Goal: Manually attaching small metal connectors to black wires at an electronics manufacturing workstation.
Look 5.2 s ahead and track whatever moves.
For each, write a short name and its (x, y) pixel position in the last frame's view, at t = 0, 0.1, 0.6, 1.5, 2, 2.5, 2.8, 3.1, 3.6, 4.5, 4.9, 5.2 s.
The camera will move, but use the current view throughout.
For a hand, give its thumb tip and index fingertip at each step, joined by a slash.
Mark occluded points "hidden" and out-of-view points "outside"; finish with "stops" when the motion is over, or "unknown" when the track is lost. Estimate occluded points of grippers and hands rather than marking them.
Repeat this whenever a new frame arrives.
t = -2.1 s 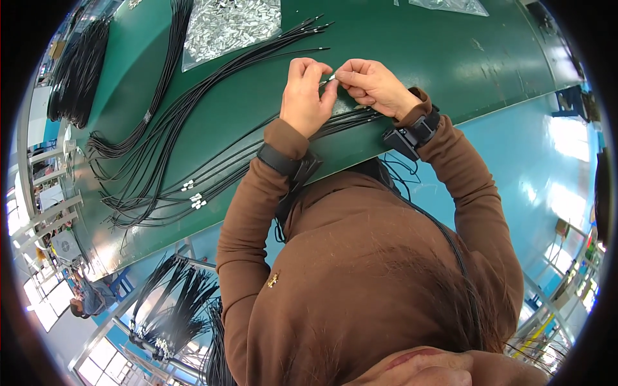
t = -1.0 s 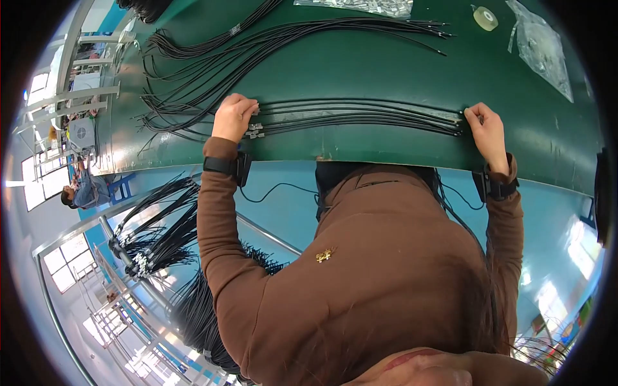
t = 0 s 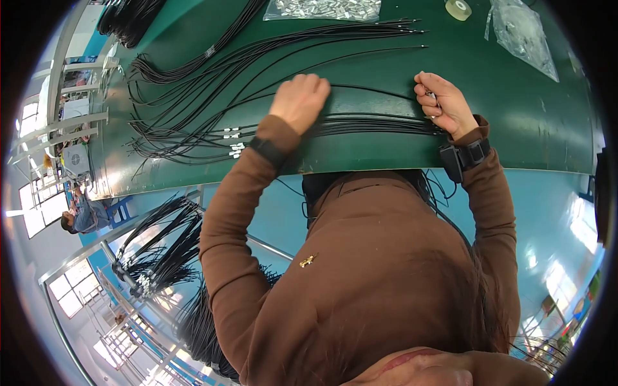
black wire with metal tip: (259, 96) (265, 92) (313, 77) (310, 83) (311, 83) (311, 83) (312, 82) (313, 84) (278, 91) (294, 113) (274, 112) (274, 112)
black wire with metal tip: (266, 70) (266, 70) (266, 70) (266, 70) (266, 70) (266, 70) (266, 70) (266, 70) (266, 70) (266, 70) (276, 72) (288, 75)
handful of small metal connectors: (431, 96) (435, 94) (449, 101) (438, 99) (449, 108) (447, 109) (447, 108) hidden hidden hidden (452, 93) (442, 93)
left hand: (306, 94)/(311, 84) (347, 85)/(354, 74) (403, 81)/(404, 78) (418, 84)/(420, 80) (414, 85)/(414, 82) (415, 84)/(414, 82) (413, 84)/(414, 83) (417, 87)/(417, 84) (364, 86)/(364, 84) (227, 126)/(226, 119) (302, 58)/(300, 50) (378, 59)/(377, 50)
right hand: (425, 80)/(417, 80) (427, 76)/(418, 77) (447, 75)/(440, 79) (434, 78)/(425, 82) (443, 81)/(430, 76) (441, 85)/(429, 76) (440, 83)/(428, 76) (425, 82)/(416, 84) (439, 84)/(438, 92) (446, 117)/(449, 118) (442, 70)/(432, 68) (434, 63)/(425, 70)

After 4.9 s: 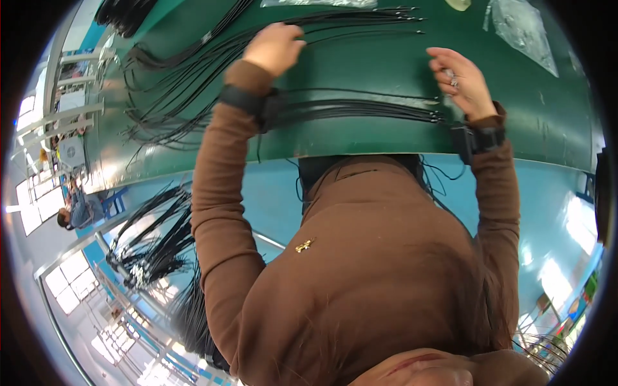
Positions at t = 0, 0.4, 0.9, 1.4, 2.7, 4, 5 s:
black wire with metal tip: (302, 47) (284, 55) (324, 47) (336, 43) (350, 39) (358, 43) (363, 43)
handful of small metal connectors: (451, 78) (441, 78) (449, 85) hidden hidden (449, 93) (445, 91)
left hand: (299, 42)/(298, 34) (376, 44)/(375, 35) (403, 54)/(402, 52) (403, 54)/(402, 51) (421, 66)/(420, 62) (412, 63)/(409, 60) (411, 66)/(410, 63)
right hand: (441, 55)/(431, 53) (433, 48)/(424, 55) (443, 57)/(440, 60) (449, 55)/(446, 59) (425, 60)/(418, 69) (440, 63)/(432, 60) (439, 61)/(434, 62)

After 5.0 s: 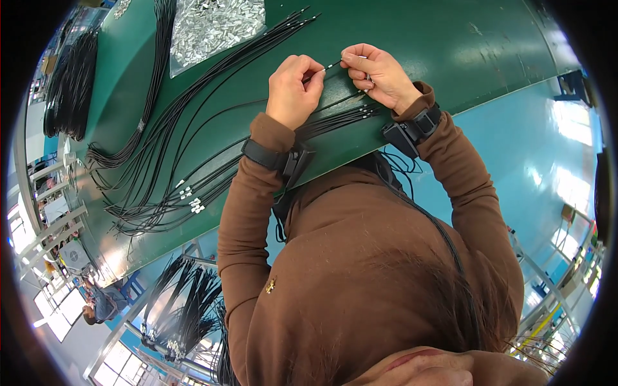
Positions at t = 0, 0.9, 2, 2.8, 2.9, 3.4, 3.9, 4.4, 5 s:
black wire with metal tip: (230, 108) (221, 115) (218, 153) stops
black wire with metal tip: hidden hidden (223, 89) (226, 101) (224, 99) (214, 106) (216, 104) stops
handful of small metal connectors: (367, 79) hidden (371, 66) (373, 73) (373, 74) (371, 75) (357, 61) (366, 79) (368, 83)
left hand: (321, 73)/(318, 72) (311, 79)/(310, 76) (221, 98)/(216, 92) (320, 63)/(316, 58) (316, 67)/(312, 63) (312, 76)/(310, 72) (316, 79)/(315, 76) (319, 74)/(316, 70) (322, 76)/(319, 75)
right hand: (347, 53)/(344, 55) (338, 60)/(343, 66) (361, 54)/(351, 54) (352, 42)/(352, 47) (355, 41)/(354, 46) (346, 50)/(340, 53) (334, 63)/(330, 63) (344, 56)/(337, 61) (343, 56)/(343, 64)

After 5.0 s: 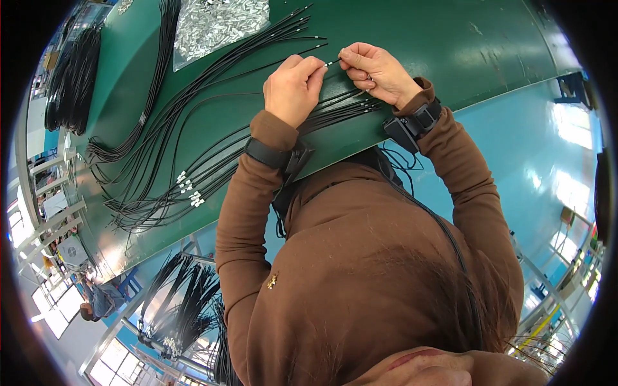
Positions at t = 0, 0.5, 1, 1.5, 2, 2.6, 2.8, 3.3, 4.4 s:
black wire with metal tip: (222, 96) (221, 97) (217, 121) (228, 135) (220, 150) hidden hidden hidden hidden
handful of small metal connectors: (369, 78) hidden hidden hidden hidden (355, 72) (354, 67) (367, 72) (358, 73)
loose bunch of black wires: (187, 95) (187, 95) (187, 95) (187, 95) (187, 95) (167, 111) (159, 123) (153, 130) (169, 83)
left hand: (324, 71)/(321, 70) (329, 68)/(325, 65) (208, 128)/(206, 126) (183, 167)/(182, 165) (184, 178)/(183, 173) (222, 69)/(218, 67) (203, 56)/(200, 55) (190, 100)/(184, 97) (255, 89)/(244, 60)
right hand: (344, 52)/(344, 60) (338, 52)/(342, 65) (362, 51)/(367, 62) (356, 66)/(364, 69) (378, 81)/(385, 82) (338, 54)/(336, 61) (340, 54)/(335, 62) (346, 61)/(337, 61) (341, 55)/(340, 64)

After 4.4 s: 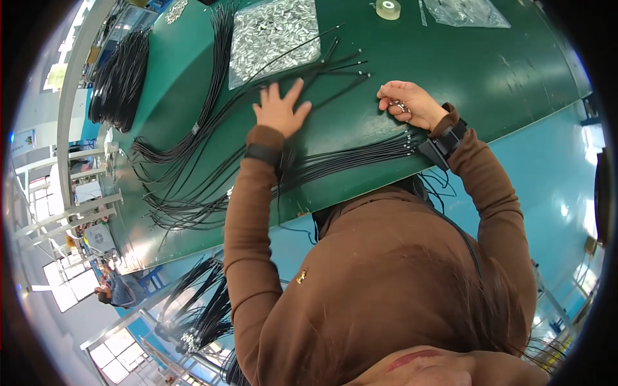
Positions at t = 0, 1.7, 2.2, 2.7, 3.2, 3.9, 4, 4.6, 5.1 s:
black wire with metal tip: hidden (283, 139) (269, 148) (267, 149) (281, 140) (290, 137) (291, 137) (293, 136) (275, 147)
loose bunch of black wires: (232, 101) (221, 115) stops
left hand: (305, 114)/(296, 86) (366, 107)/(368, 103) (368, 104)/(370, 101) (370, 103)/(371, 100) (375, 106)/(374, 103) (372, 110)/(370, 110) (372, 109)/(370, 108) (377, 109)/(375, 106) (349, 114)/(349, 111)
right hand: (384, 89)/(383, 97) (395, 95)/(385, 94) (396, 95)/(389, 94) (393, 94)/(385, 95) (377, 95)/(377, 100) (393, 86)/(392, 94) (393, 86)/(393, 95) (381, 92)/(384, 101) (395, 94)/(398, 102)

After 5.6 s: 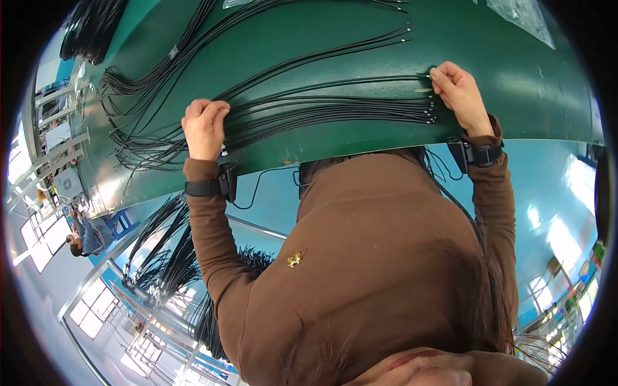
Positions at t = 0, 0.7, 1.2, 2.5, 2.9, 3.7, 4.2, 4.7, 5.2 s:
black wire with metal tip: (270, 76) (270, 76) (271, 60) (299, 62) (303, 63) (305, 65) (304, 59) (302, 62) (248, 95)
handful of small metal connectors: hidden (464, 82) (438, 57) (443, 74) (443, 77) (442, 83) hidden hidden hidden
left hand: (223, 108)/(225, 104) (241, 97)/(240, 88) (342, 48)/(345, 38) (398, 53)/(397, 48) (405, 54)/(409, 45) (406, 57)/(407, 53) (407, 54)/(407, 48) (280, 66)/(278, 64) (213, 109)/(212, 106)
right hand: (434, 71)/(436, 81) (452, 61)/(448, 62) (431, 35)/(422, 42) (425, 36)/(419, 47) (409, 43)/(406, 52) (430, 50)/(422, 48) (424, 51)/(416, 52) (431, 50)/(432, 53) (444, 69)/(446, 71)

